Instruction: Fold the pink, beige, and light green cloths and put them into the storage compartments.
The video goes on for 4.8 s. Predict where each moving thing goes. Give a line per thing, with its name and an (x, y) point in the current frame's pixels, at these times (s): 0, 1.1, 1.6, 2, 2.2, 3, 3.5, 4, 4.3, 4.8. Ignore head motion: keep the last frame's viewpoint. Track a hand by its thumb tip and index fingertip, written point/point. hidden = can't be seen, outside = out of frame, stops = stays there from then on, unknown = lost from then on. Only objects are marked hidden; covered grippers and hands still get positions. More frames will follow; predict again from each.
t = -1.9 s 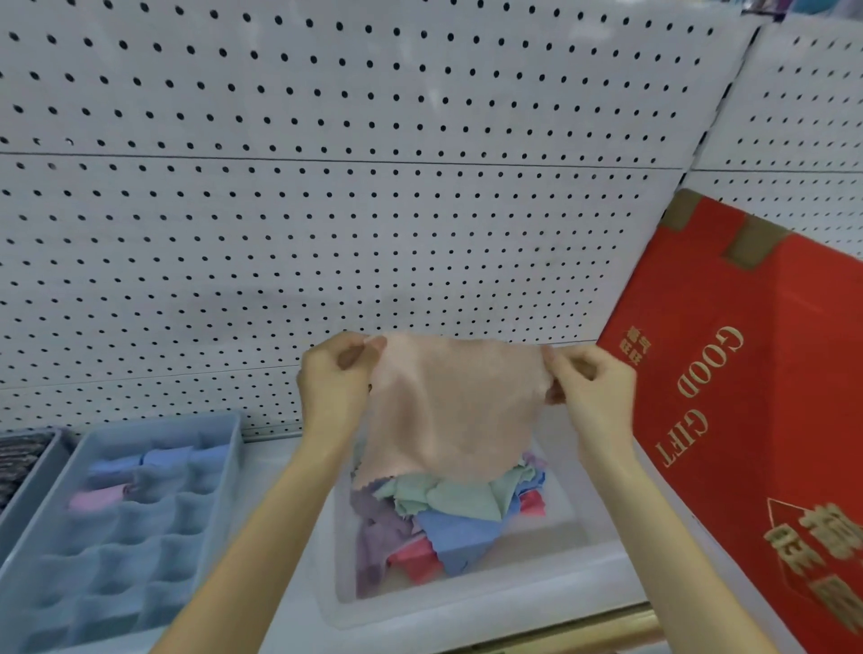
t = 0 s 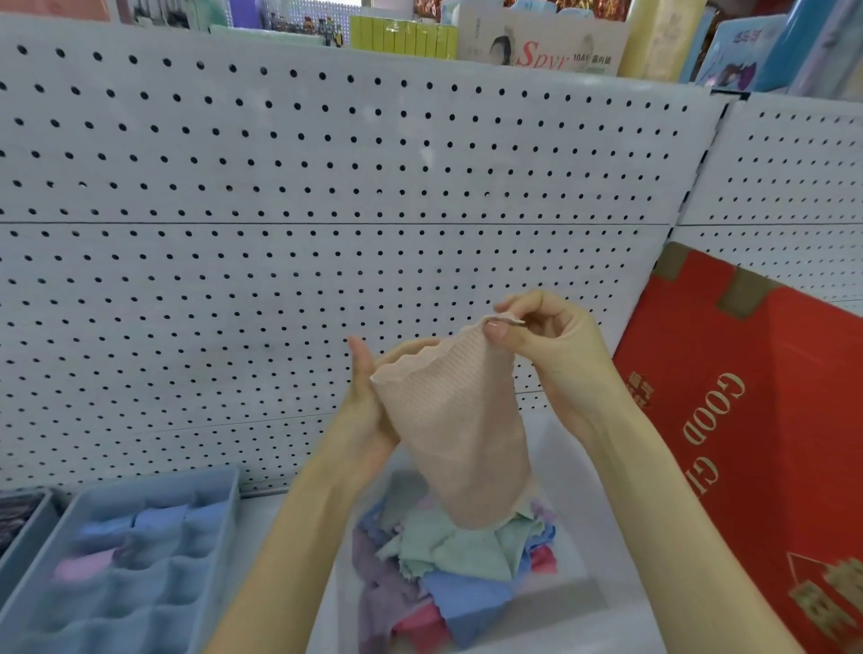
beige cloth: (461, 421) (477, 412) (479, 423) (482, 408) (501, 450) (480, 468) (474, 383) (499, 446) (495, 459) (488, 507)
left hand: (369, 333)/(456, 356) (440, 368)/(440, 351) (443, 356)/(432, 348) (444, 354)/(444, 350) (488, 376)/(488, 371) (492, 363)/(468, 363) (516, 411)/(510, 376) (533, 470)/(561, 430) (522, 495)/(529, 485) (486, 505)/(500, 517)
right hand: (484, 328)/(510, 325) (526, 344)/(527, 325) (533, 353)/(536, 344) (548, 361)/(554, 356) (573, 401)/(580, 390) (481, 373)/(467, 339) (482, 326)/(502, 323) (513, 309)/(517, 304) (517, 334)/(523, 333) (517, 393)/(521, 399)

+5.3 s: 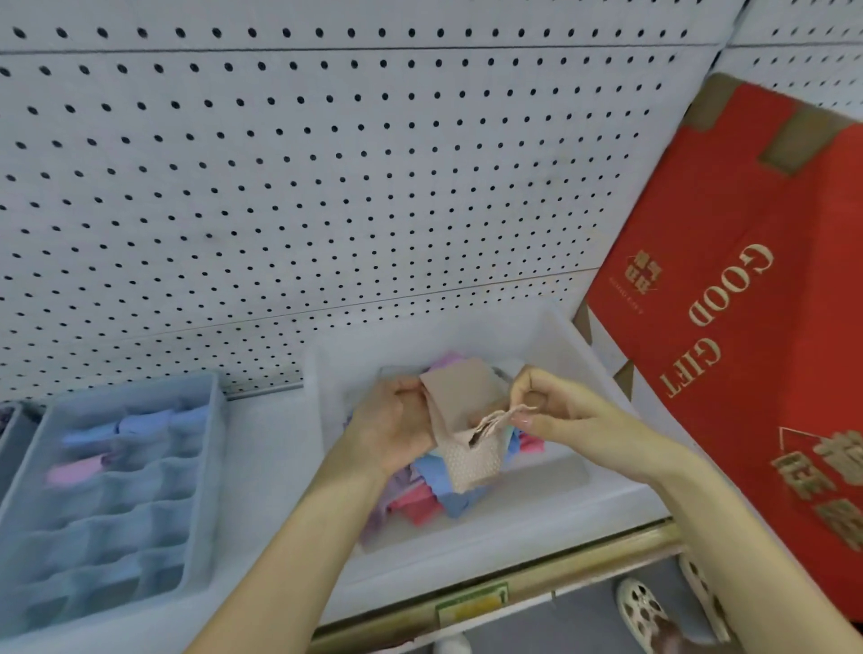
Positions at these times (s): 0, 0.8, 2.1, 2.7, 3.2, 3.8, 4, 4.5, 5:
beige cloth: (467, 418) (464, 391) (494, 416) (461, 465) (259, 520) outside outside outside outside
left hand: (431, 384)/(466, 382) (455, 327)/(488, 322) (473, 423)/(478, 418) (453, 474)/(436, 487) (314, 510)/(270, 539) (10, 621)/(23, 546) outside outside (18, 547)/(36, 531)
right hand: (510, 416)/(515, 417) (469, 392)/(460, 393) (491, 437)/(487, 416) (465, 448)/(463, 470) (315, 505)/(338, 528) (12, 602)/(20, 645) outside/(47, 576) (41, 586)/outside (20, 561)/(21, 520)

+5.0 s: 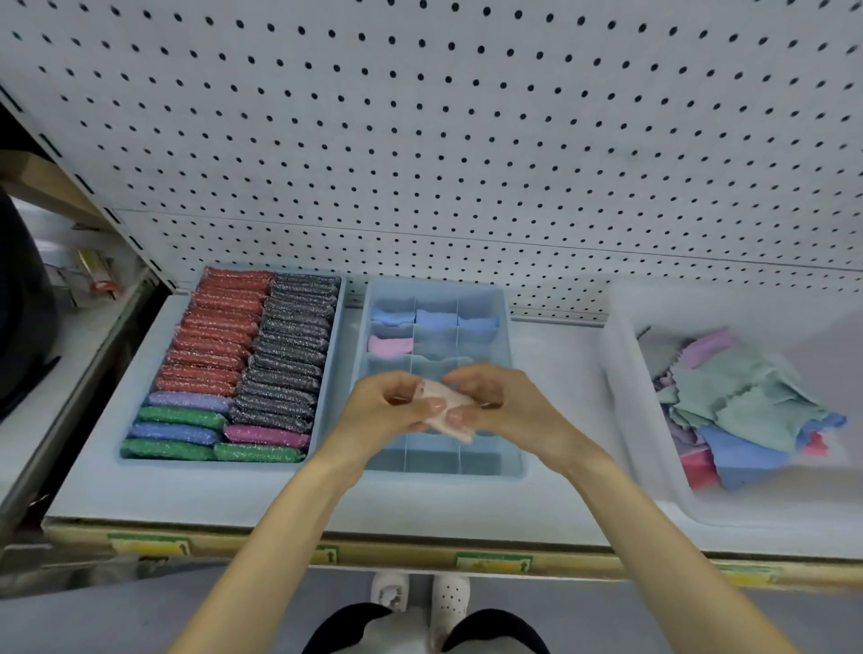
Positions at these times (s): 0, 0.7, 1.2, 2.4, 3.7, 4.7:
beige cloth: (445, 409) (425, 346) (427, 348) (520, 358) stops
light green cloth: (739, 395) (739, 395) (739, 395) (733, 396) outside outside
left hand: (438, 404)/(434, 394) (367, 369)/(367, 353) (366, 366)/(366, 352) (688, 406)/(659, 365) outside (852, 292)/(843, 290)
right hand: (448, 417)/(441, 382) (450, 355)/(439, 349) (439, 348)/(433, 355) (731, 424)/(742, 413) outside outside

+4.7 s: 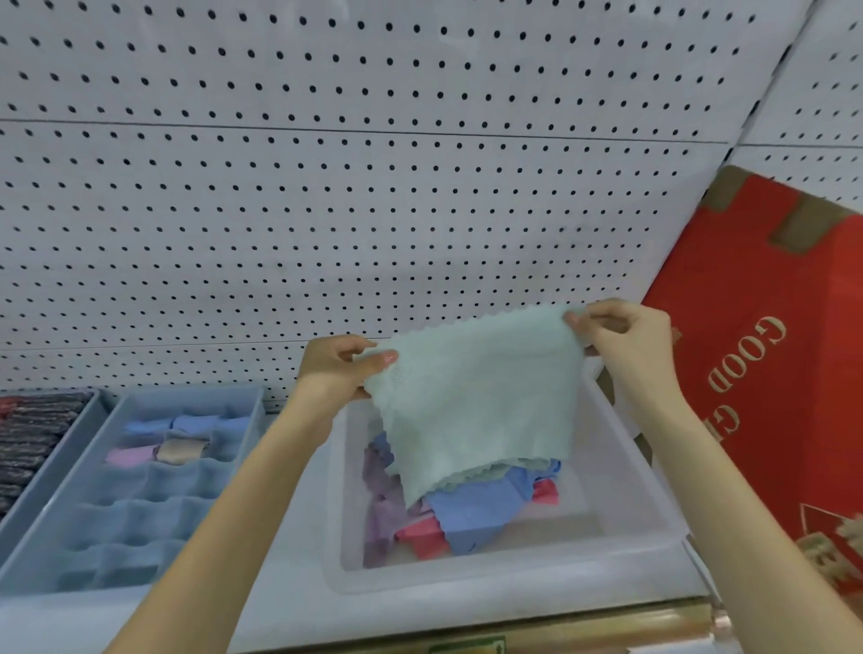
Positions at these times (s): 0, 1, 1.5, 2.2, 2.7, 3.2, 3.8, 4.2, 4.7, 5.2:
light green cloth: (479, 395) (497, 415) (504, 404) (515, 409) (519, 432) (524, 384) (549, 371) (532, 407) (512, 392) (523, 406)
left hand: (394, 353)/(384, 352) (482, 357)/(496, 344) (481, 329)/(508, 330) (487, 376)/(488, 381) (487, 328)/(483, 333) (489, 332)/(481, 344) (503, 308)/(486, 312) (482, 303)/(469, 323) (481, 341)/(466, 358) (490, 346)/(458, 369)
right hand: (565, 315)/(571, 315) (498, 354)/(492, 345) (517, 345)/(516, 334) (564, 341)/(557, 342) (576, 334)/(580, 334) (571, 332)/(576, 352) (636, 301)/(636, 316) (601, 299)/(604, 315) (576, 335)/(578, 357) (572, 341)/(582, 367)

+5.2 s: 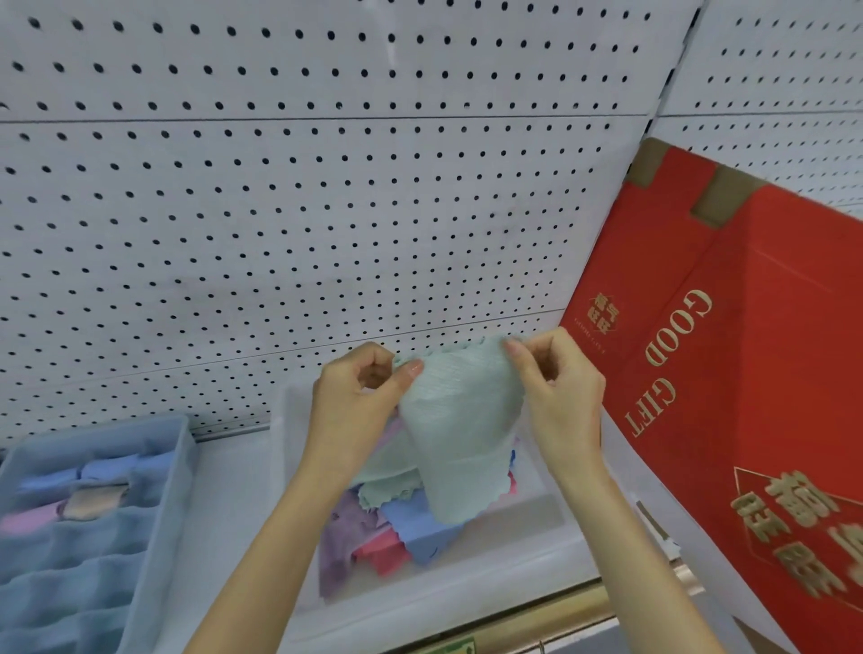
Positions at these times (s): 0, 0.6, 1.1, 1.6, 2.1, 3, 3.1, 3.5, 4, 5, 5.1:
light green cloth: (461, 421) (442, 416) (432, 434) (396, 426) (390, 384) (380, 395) (380, 399) (399, 391) (391, 375) (409, 469) (413, 453)
left hand: (423, 355)/(391, 383) (422, 363)/(414, 373) (418, 343)/(439, 332) (398, 340)/(406, 335) (349, 268)/(358, 271) (269, 307)/(273, 309) (275, 313)/(281, 313) (324, 278)/(339, 281) (386, 209)/(386, 228) (383, 443)/(402, 437) (369, 451)/(392, 453)
right hand: (508, 340)/(520, 367) (467, 366)/(486, 386) (432, 349)/(429, 339) (387, 393)/(386, 339) (409, 412)/(428, 427) (478, 472)/(459, 472) (471, 477)/(453, 483) (485, 524)/(456, 533) (389, 356)/(377, 362) (428, 437)/(403, 428) (445, 446)/(424, 452)

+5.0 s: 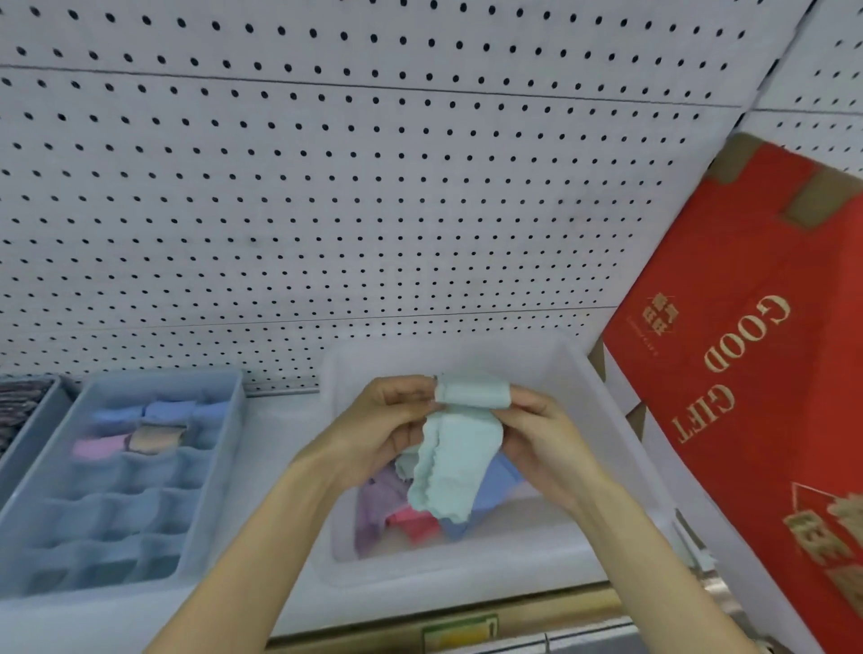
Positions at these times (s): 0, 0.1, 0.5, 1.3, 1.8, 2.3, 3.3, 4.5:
light green cloth: (461, 438) (467, 423) (475, 404) (461, 394) (445, 412) (458, 415) (461, 408) (452, 428)
left hand: (437, 411)/(458, 407) (423, 417)/(447, 420) (431, 338)/(476, 372) (431, 353)/(455, 325) (416, 386)/(432, 358) (441, 414)/(430, 363) (426, 431)/(457, 400) (470, 472)/(434, 394)
right hand: (482, 410)/(460, 398) (499, 421)/(481, 422) (513, 396)/(478, 382) (466, 381)/(486, 383) (449, 394)/(459, 408) (452, 413)/(489, 441) (477, 435)/(470, 402) (457, 446)/(496, 473)

